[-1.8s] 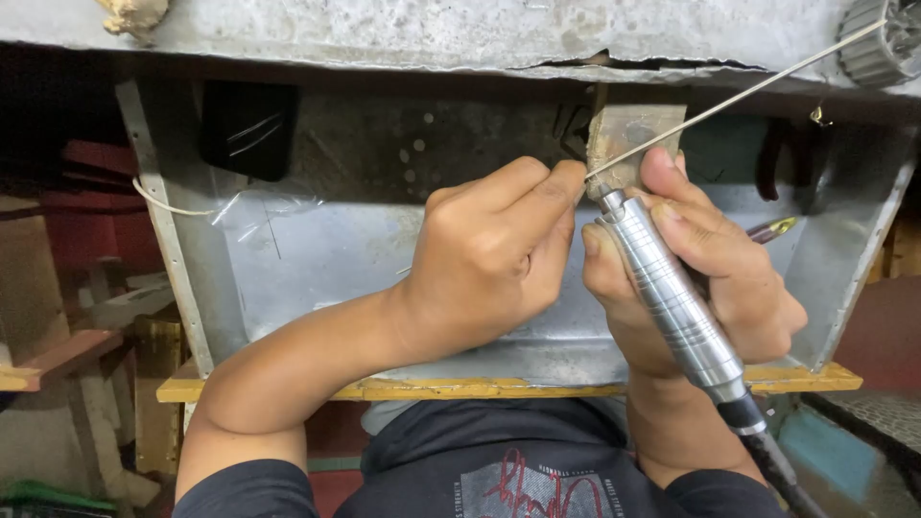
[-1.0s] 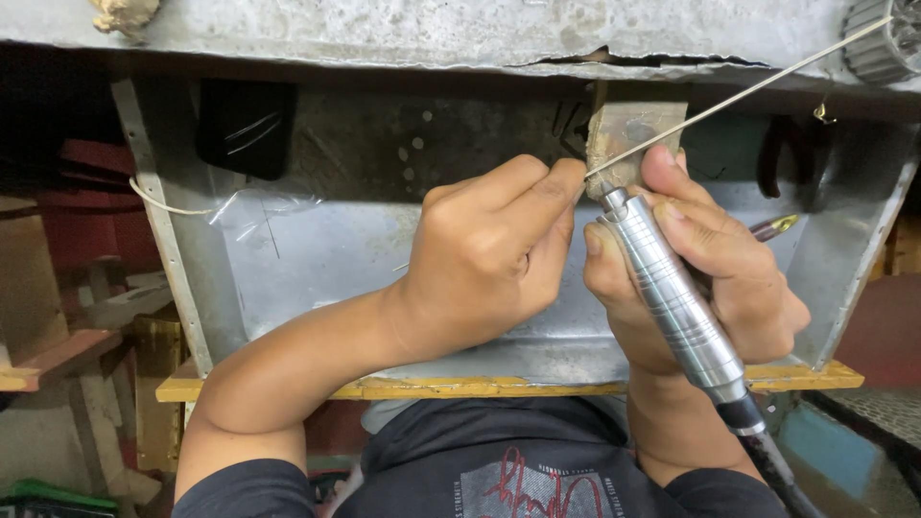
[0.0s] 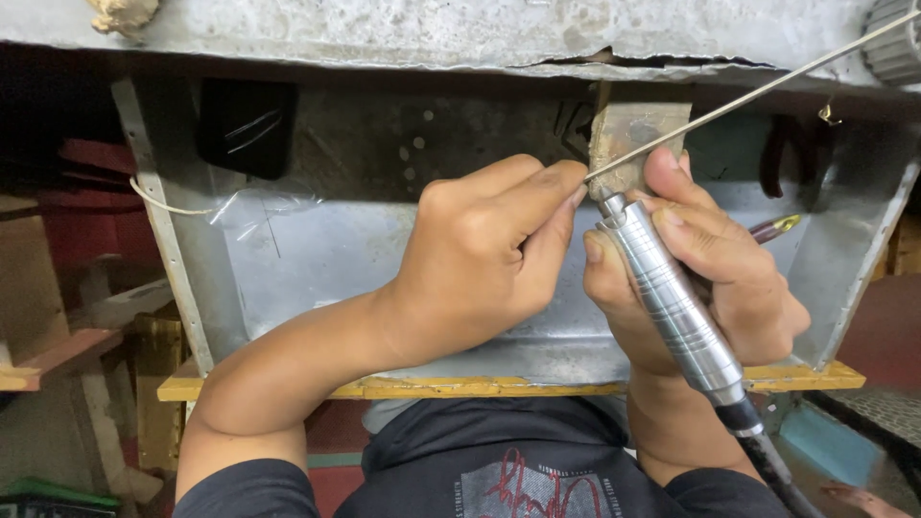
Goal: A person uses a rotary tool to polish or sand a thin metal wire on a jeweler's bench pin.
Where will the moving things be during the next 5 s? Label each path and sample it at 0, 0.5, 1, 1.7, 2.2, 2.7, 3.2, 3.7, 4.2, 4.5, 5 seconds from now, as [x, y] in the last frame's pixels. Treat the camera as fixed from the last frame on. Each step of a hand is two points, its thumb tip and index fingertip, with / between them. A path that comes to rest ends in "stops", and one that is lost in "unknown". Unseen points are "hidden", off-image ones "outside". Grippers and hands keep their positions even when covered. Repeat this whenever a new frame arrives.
thin flat metal wire: [719, 111] [719, 112] [719, 110] [717, 110] [715, 110] [718, 107] [708, 114] [696, 121] [666, 133] [656, 103] [507, 68]
silver rotary tool handpiece: [675, 305] [674, 306] [676, 308] [676, 305] [676, 305] [679, 305] [681, 305] [692, 303] [712, 316] [771, 333] [810, 225]
left hand: [560, 191]/[587, 189] [555, 191]/[586, 184] [552, 190]/[584, 181] [554, 189]/[587, 187] [552, 189]/[584, 183] [555, 190]/[587, 176] [572, 184]/[572, 210] [554, 195]/[581, 201] [539, 191]/[552, 205] [512, 190]/[538, 148] [391, 221]/[417, 166]
right hand: [597, 222]/[669, 226] [597, 218]/[671, 226] [589, 212]/[664, 228] [609, 208]/[672, 229] [606, 209]/[669, 230] [597, 205]/[670, 227] [598, 240]/[676, 227] [610, 253]/[683, 229] [643, 286]/[718, 252] [730, 299]/[796, 270] [753, 134]/[752, 229]

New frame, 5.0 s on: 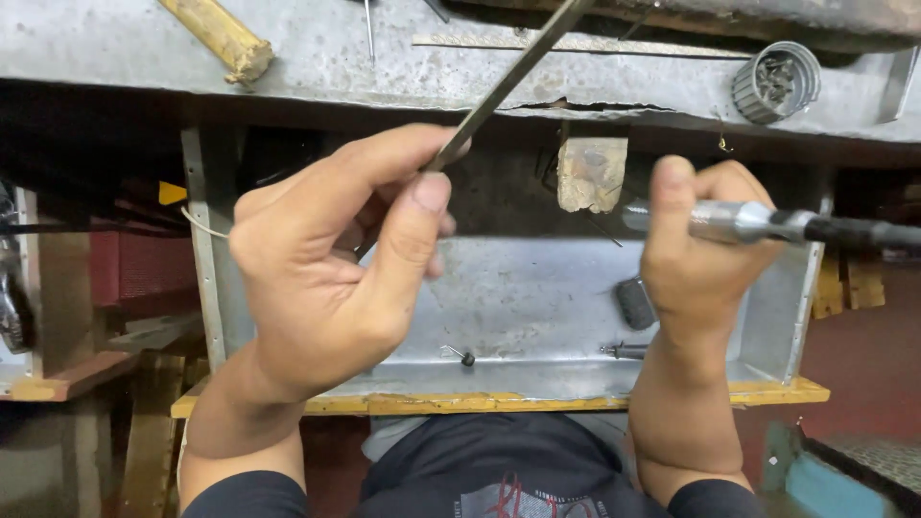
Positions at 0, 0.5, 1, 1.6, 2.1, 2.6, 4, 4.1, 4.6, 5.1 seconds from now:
thin flat metal wire: [501, 91] [502, 145] [368, 270] [382, 262] [399, 254] stops
silver rotary tool handpiece: [724, 222] [698, 223] [761, 293] [640, 280] [624, 274] stops
left hand: [433, 178]/[449, 148] [463, 180]/[487, 149] [544, 199]/[556, 189] [546, 195]/[557, 191] [540, 197]/[550, 196] [521, 206]/[553, 190] [518, 206]/[553, 190] [517, 208]/[553, 186] [524, 202]/[550, 193] [519, 210]/[554, 185]
right hand: [675, 158]/[686, 229] [632, 160]/[649, 220] [757, 318]/[743, 232] [574, 245]/[634, 220] [566, 239]/[614, 219] [565, 231]/[613, 218] stops

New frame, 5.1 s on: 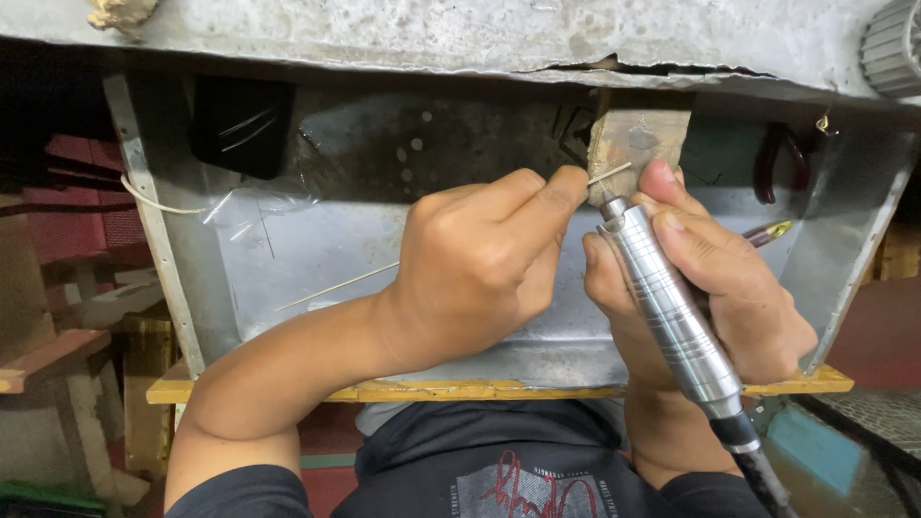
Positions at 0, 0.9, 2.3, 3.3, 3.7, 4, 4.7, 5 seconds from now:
thin flat metal wire: [383, 269] [382, 267] [601, 176] [384, 279] [390, 279] stops
silver rotary tool handpiece: [673, 308] [675, 308] [759, 330] [660, 307] stops
left hand: [531, 208]/[581, 179] [524, 212]/[581, 179] [578, 195]/[583, 195] [550, 199]/[577, 198] [553, 202]/[578, 185] [552, 201]/[576, 180] [553, 197]/[579, 192] [556, 199]/[578, 181]
right hand: [587, 236]/[659, 232] [590, 224]/[663, 231] [682, 270]/[746, 251] [587, 243]/[655, 240] [577, 233]/[659, 240] [586, 225]/[656, 241] [594, 231]/[657, 238] [601, 211]/[659, 239]

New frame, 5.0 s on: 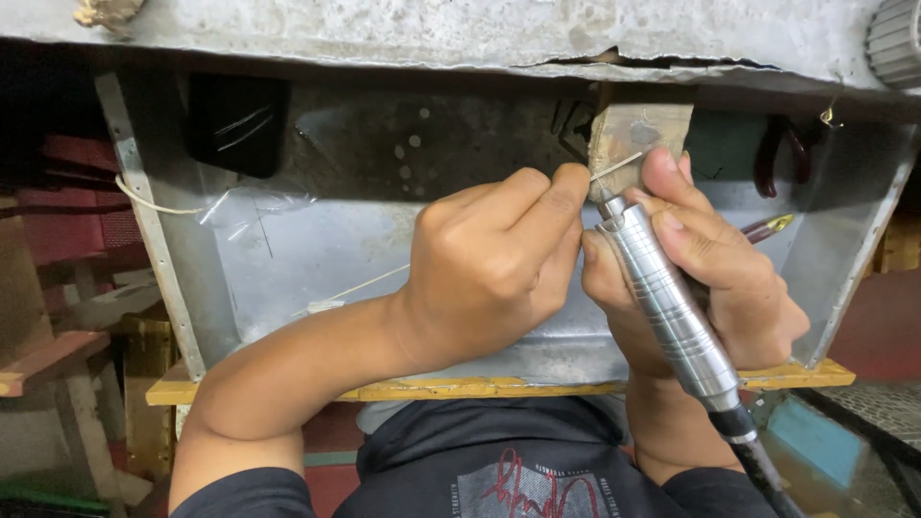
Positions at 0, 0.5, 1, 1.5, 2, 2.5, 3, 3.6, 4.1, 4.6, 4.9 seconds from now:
silver rotary tool handpiece: [669, 304] [679, 303] [695, 302] outside outside outside outside [677, 308] stops
left hand: [558, 195]/[581, 177] [555, 190]/[578, 193] [565, 187]/[585, 193] [576, 183]/[571, 220] [578, 186]/[587, 208] [579, 188]/[596, 197] [580, 185]/[570, 225] [561, 191]/[584, 197] [557, 189]/[580, 191] [554, 199]/[583, 173] [555, 195]/[583, 169]
right hand: [604, 208]/[663, 235] [597, 243]/[671, 231] [610, 247]/[688, 229] [880, 251]/outside outside outside outside [600, 247]/[665, 229] [601, 229]/[671, 222] [605, 206]/[667, 225] [582, 224]/[663, 223]

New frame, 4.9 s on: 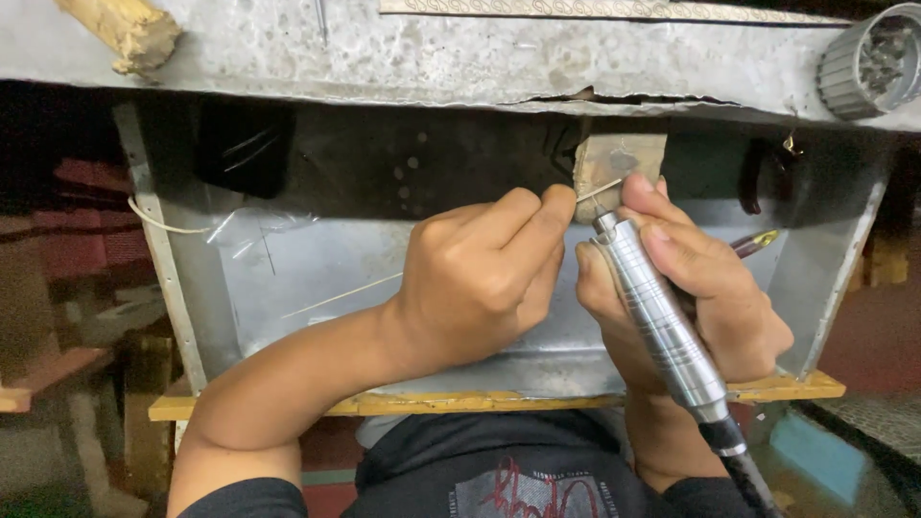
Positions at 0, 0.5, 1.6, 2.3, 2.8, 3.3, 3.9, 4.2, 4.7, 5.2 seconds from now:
left hand: [544, 217]/[569, 194] [538, 218]/[569, 209] [539, 220]/[569, 197] [554, 214]/[565, 219] [543, 221]/[568, 199] [540, 223]/[569, 197] [539, 217]/[568, 205] [537, 217]/[565, 205] [533, 221]/[570, 193] [538, 219]/[567, 203]
right hand: [571, 243]/[643, 243] [591, 232]/[653, 248] [601, 219]/[653, 242] [589, 237]/[651, 246] [578, 249]/[650, 247] [575, 227]/[644, 240] [579, 245]/[653, 249] [592, 226]/[651, 248] [585, 220]/[652, 237] [578, 236]/[645, 247]

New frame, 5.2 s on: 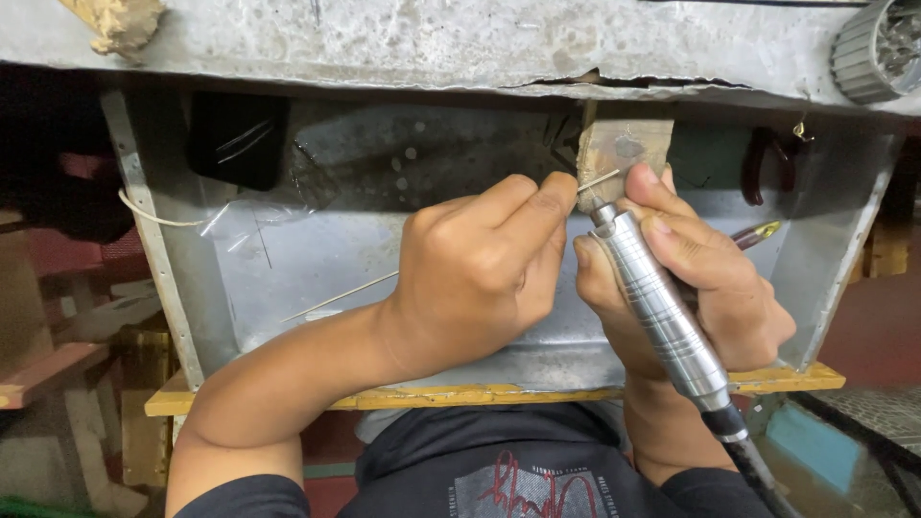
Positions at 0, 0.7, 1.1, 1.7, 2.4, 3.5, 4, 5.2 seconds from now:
thin flat metal wire: [383, 279] [386, 278] [383, 278] [382, 281] [341, 274] [456, 218] [424, 275] [376, 282]
silver rotary tool handpiece: [662, 307] [661, 307] [661, 307] [668, 309] [766, 336] [899, 303] [908, 311] [825, 299]
left hand: [540, 209]/[570, 192] [539, 209]/[570, 188] [539, 211]/[570, 186] [541, 212]/[570, 185] [584, 187]/[565, 221] [660, 282]/[633, 281] [570, 276]/[565, 274] [529, 235]/[493, 258]
right hand: [581, 226]/[651, 237] [587, 216]/[651, 235] [578, 223]/[650, 235] [582, 236]/[658, 240] [728, 308]/[763, 269] [844, 271]/[868, 245] [879, 279]/[882, 250] [794, 243]/[818, 226]

